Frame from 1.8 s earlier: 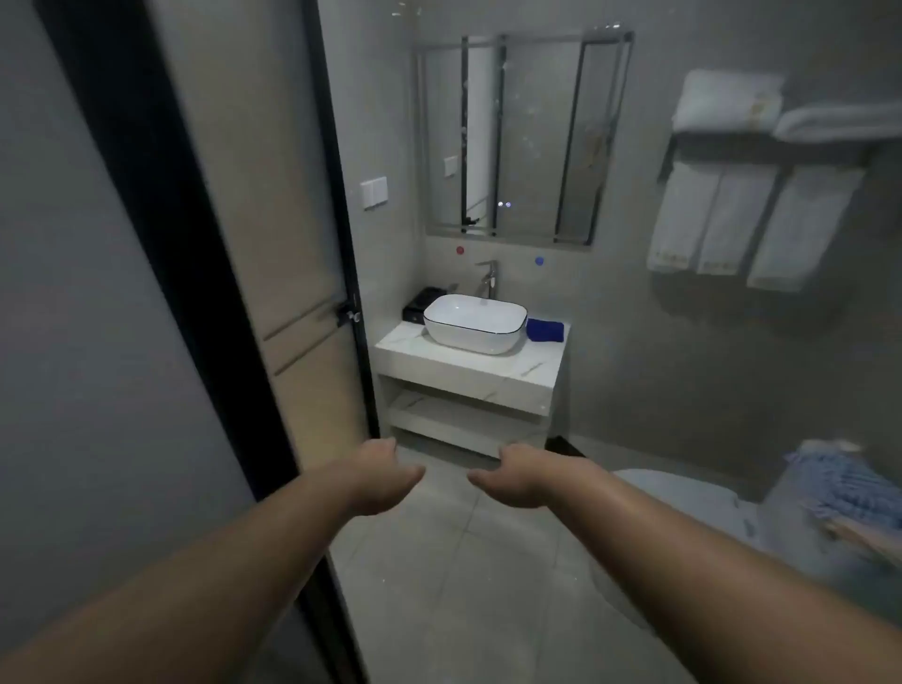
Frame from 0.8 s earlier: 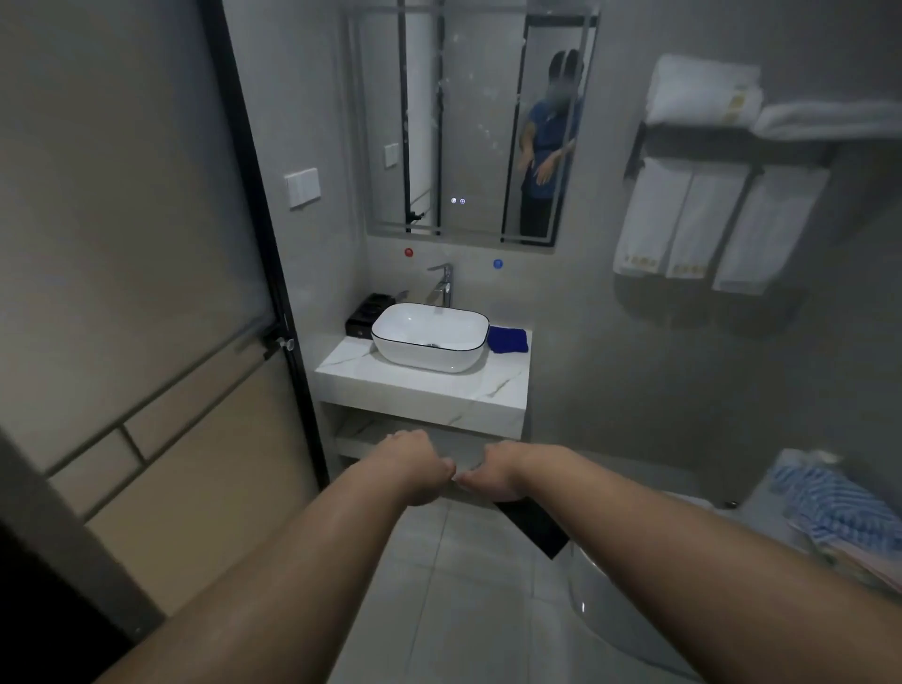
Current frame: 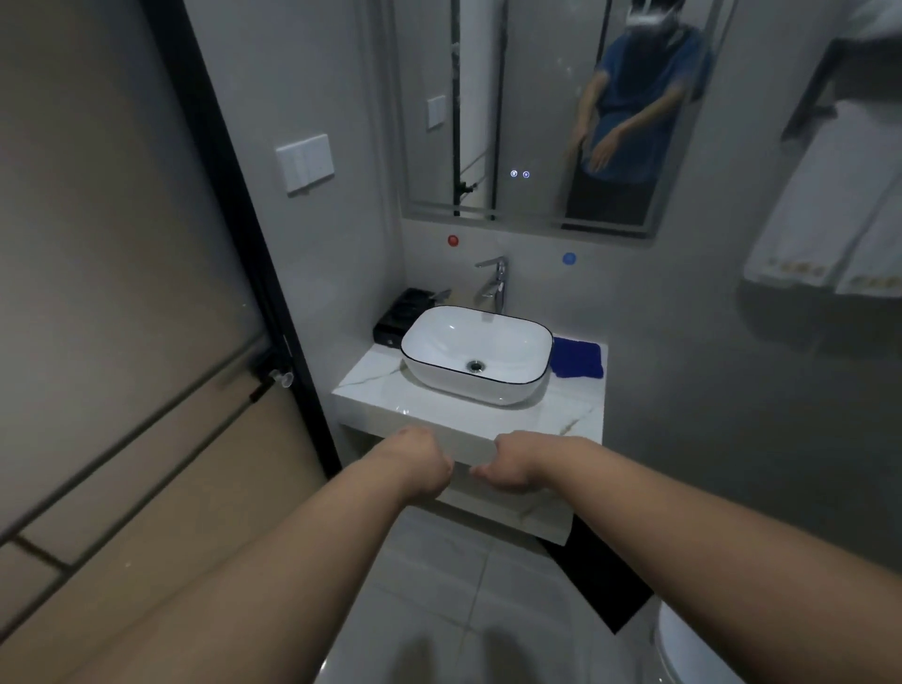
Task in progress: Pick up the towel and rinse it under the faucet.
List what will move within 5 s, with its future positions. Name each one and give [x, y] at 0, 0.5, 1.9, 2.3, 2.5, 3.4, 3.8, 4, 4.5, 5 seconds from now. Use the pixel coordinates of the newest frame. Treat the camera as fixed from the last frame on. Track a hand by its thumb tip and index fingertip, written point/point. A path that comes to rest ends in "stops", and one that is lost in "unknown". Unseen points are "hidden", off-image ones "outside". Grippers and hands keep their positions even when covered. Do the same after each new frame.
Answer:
blue towel: [576, 358] [576, 358] [576, 358] [576, 358] [575, 359] [466, 363] [466, 345] [480, 343] [479, 349] [473, 342]
left hand: [446, 451]/[427, 444] [444, 355]/[434, 349] [500, 269]/[503, 264] [518, 280]/[523, 269] [516, 285]/[519, 276] [460, 324]/[463, 332] [464, 314]/[467, 316] [473, 311]/[478, 317] [475, 321]/[481, 330] [483, 299]/[493, 314]
right hand: [472, 463]/[500, 451] [473, 358]/[497, 355] [548, 298]/[547, 301] [552, 347]/[572, 346] [567, 343]/[573, 350] [478, 276]/[482, 281] [478, 265]/[479, 266] [483, 255]/[485, 251] [480, 312]/[479, 328] [478, 309]/[471, 317]

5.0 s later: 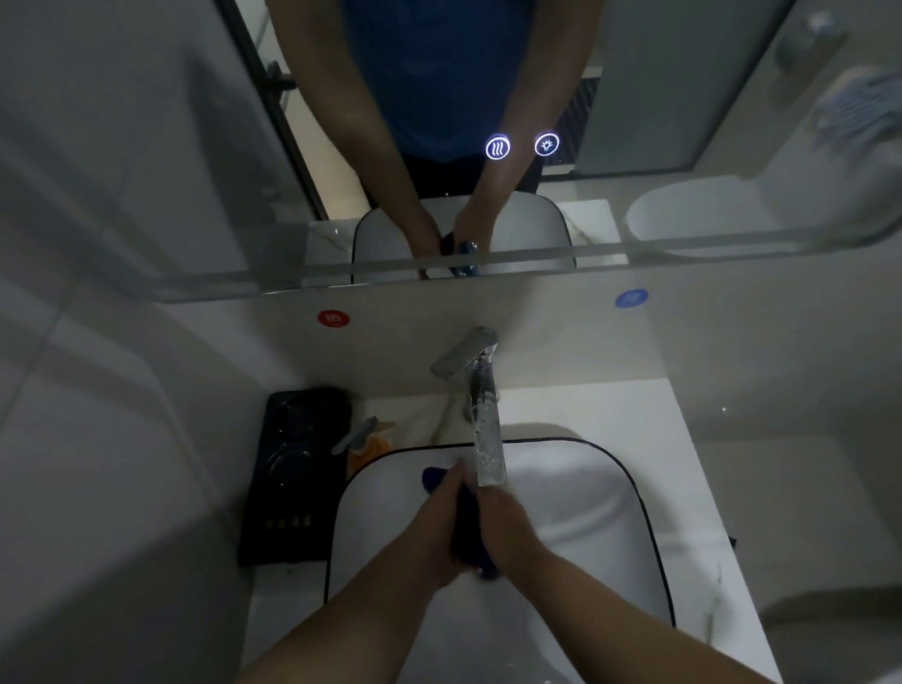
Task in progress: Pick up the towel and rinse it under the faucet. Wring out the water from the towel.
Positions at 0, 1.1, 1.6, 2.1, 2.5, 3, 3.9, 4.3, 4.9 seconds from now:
blue towel: [468, 519] [470, 526] [482, 528] [510, 527] [490, 556] [485, 575] [506, 656] [513, 586] [516, 583]
left hand: [470, 462]/[504, 482] [486, 482]/[485, 497] [489, 514]/[485, 522] [510, 521]/[508, 509] [507, 529]/[502, 538] [518, 545]/[536, 555] [531, 658]/[510, 640] [533, 609]/[478, 526] [501, 579]/[493, 547]
right hand: [468, 484]/[456, 500] [463, 469]/[461, 471] [463, 480]/[463, 490] [538, 455]/[527, 449] [462, 432]/[431, 384] [502, 544]/[490, 519] [518, 608]/[443, 532] [522, 572]/[495, 523] [517, 607]/[508, 555]

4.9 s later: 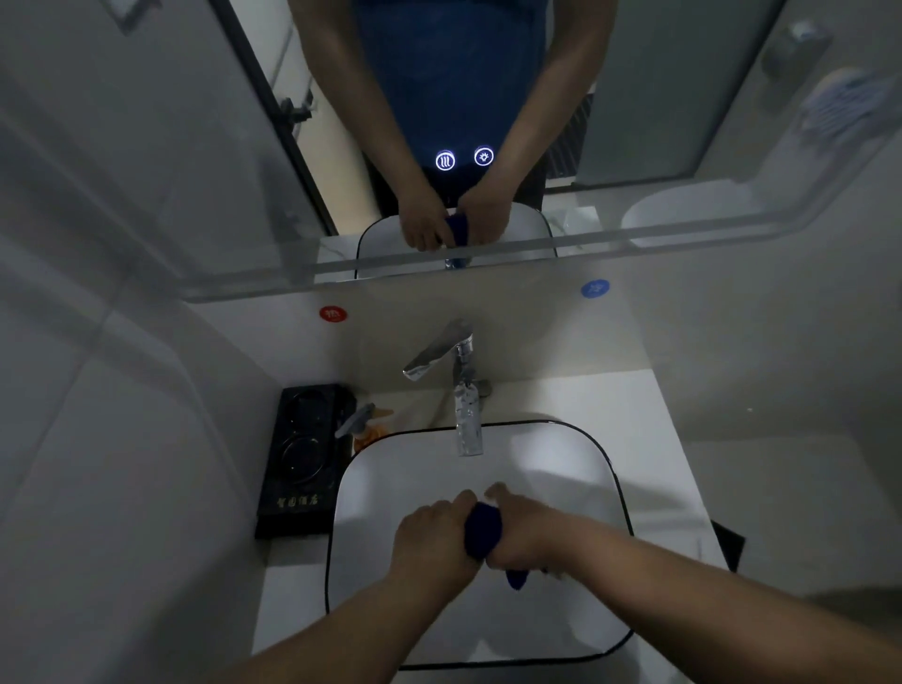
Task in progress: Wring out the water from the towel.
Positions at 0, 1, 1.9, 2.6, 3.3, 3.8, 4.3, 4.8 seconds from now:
blue towel: [485, 532] [485, 567] [473, 527] [470, 540] [477, 543] [488, 543] [476, 537] [483, 550]
left hand: [480, 539]/[474, 513] [509, 596]/[494, 581] [503, 549]/[491, 538] [482, 570]/[469, 563] [456, 558]/[461, 501] [476, 538]/[485, 507] [506, 571]/[502, 572] [506, 586]/[489, 574]
right hand: [493, 561]/[489, 521] [514, 554]/[488, 525] [511, 553]/[484, 474] [502, 547]/[482, 511] [495, 562]/[488, 547] [500, 593]/[491, 550] [494, 563]/[485, 461] [513, 541]/[492, 519]

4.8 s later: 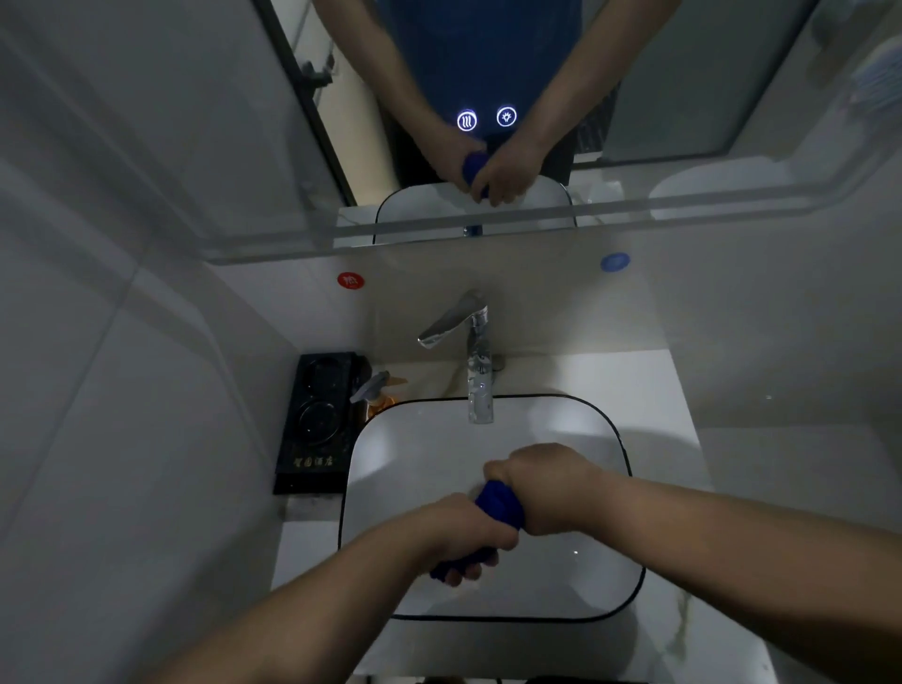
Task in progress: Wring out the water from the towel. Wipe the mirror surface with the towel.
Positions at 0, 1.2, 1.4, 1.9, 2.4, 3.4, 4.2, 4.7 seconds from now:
blue towel: [490, 513] [481, 437] [493, 430] [506, 446] [457, 498] [566, 444] [688, 143] hidden
left hand: [511, 547]/[495, 535] [500, 445]/[481, 446] [470, 421]/[481, 419] [487, 386]/[518, 407] [439, 303]/[456, 343] [536, 333]/[563, 228] [678, 22]/[699, 134] outside
right hand: [520, 506]/[500, 485] [481, 427]/[483, 467] [498, 420]/[482, 409] [564, 439]/[555, 450] [471, 477]/[441, 462] [561, 229]/[506, 132] [582, 189]/[645, 107] unknown

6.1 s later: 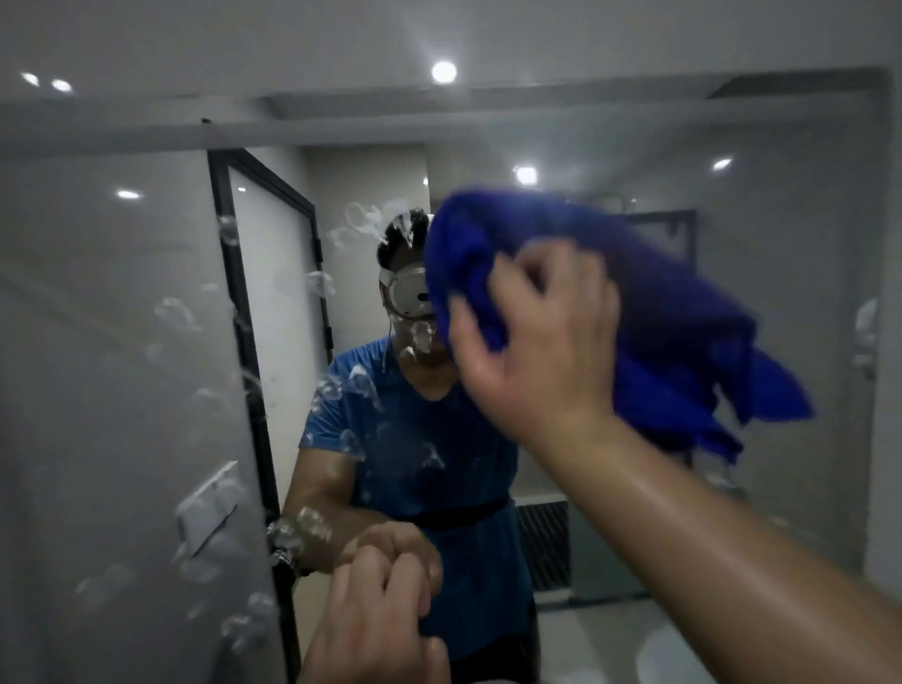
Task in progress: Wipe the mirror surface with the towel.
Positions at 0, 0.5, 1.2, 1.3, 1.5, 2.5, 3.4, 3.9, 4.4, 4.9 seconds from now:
blue towel: [620, 317] [812, 425] [690, 648] [711, 615] [838, 351] [826, 470] [763, 467] [515, 361] [525, 281] [316, 368]
right hand: [465, 310]/[489, 278] [736, 351]/[755, 378] outside/[592, 619] [632, 638]/[623, 574] [778, 255]/[816, 258] [779, 380]/[811, 391] [714, 384]/[741, 387] [379, 379]/[404, 323] [418, 270]/[446, 199] [188, 386]/[196, 293]

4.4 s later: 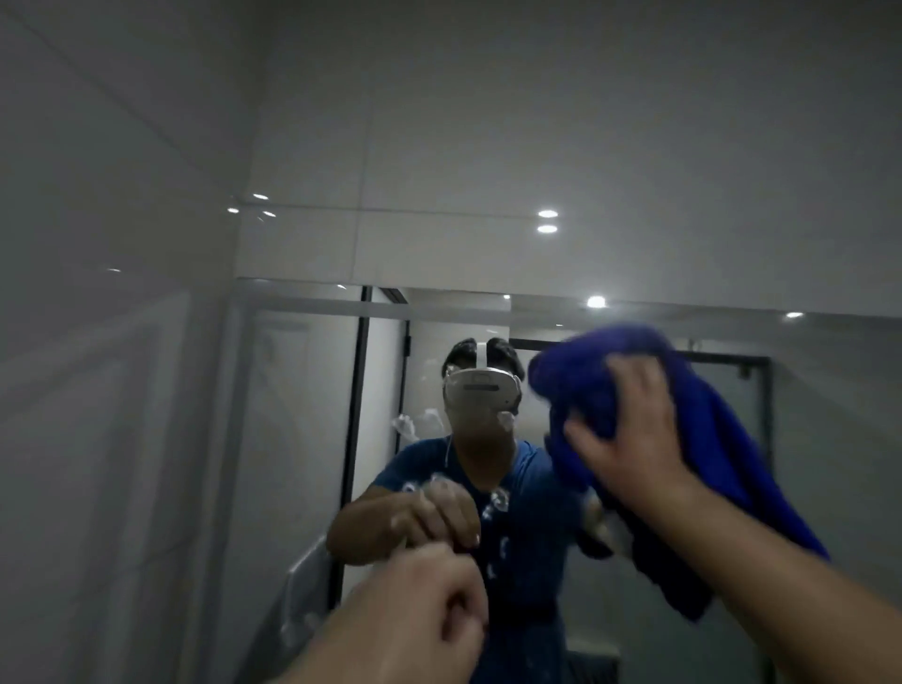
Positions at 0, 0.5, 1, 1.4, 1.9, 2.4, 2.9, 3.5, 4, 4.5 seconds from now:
blue towel: [662, 444] [510, 489] [598, 397] [431, 478] [580, 417] [512, 590] [608, 472] outside [513, 459] [511, 678]
left hand: [472, 583]/[489, 592] [358, 292]/[360, 286] [356, 288]/[355, 295] [345, 282]/[349, 291] [356, 294]/[357, 289] [359, 295]/[350, 285] [355, 300]/[347, 286] stops
right hand: [572, 419]/[600, 371] [420, 485]/[427, 417] [522, 358]/[558, 325] [350, 468]/[361, 400] [501, 388]/[518, 348] [440, 588]/[461, 529] [535, 441]/[564, 431] outside [437, 440]/[457, 398] outside/[441, 657]

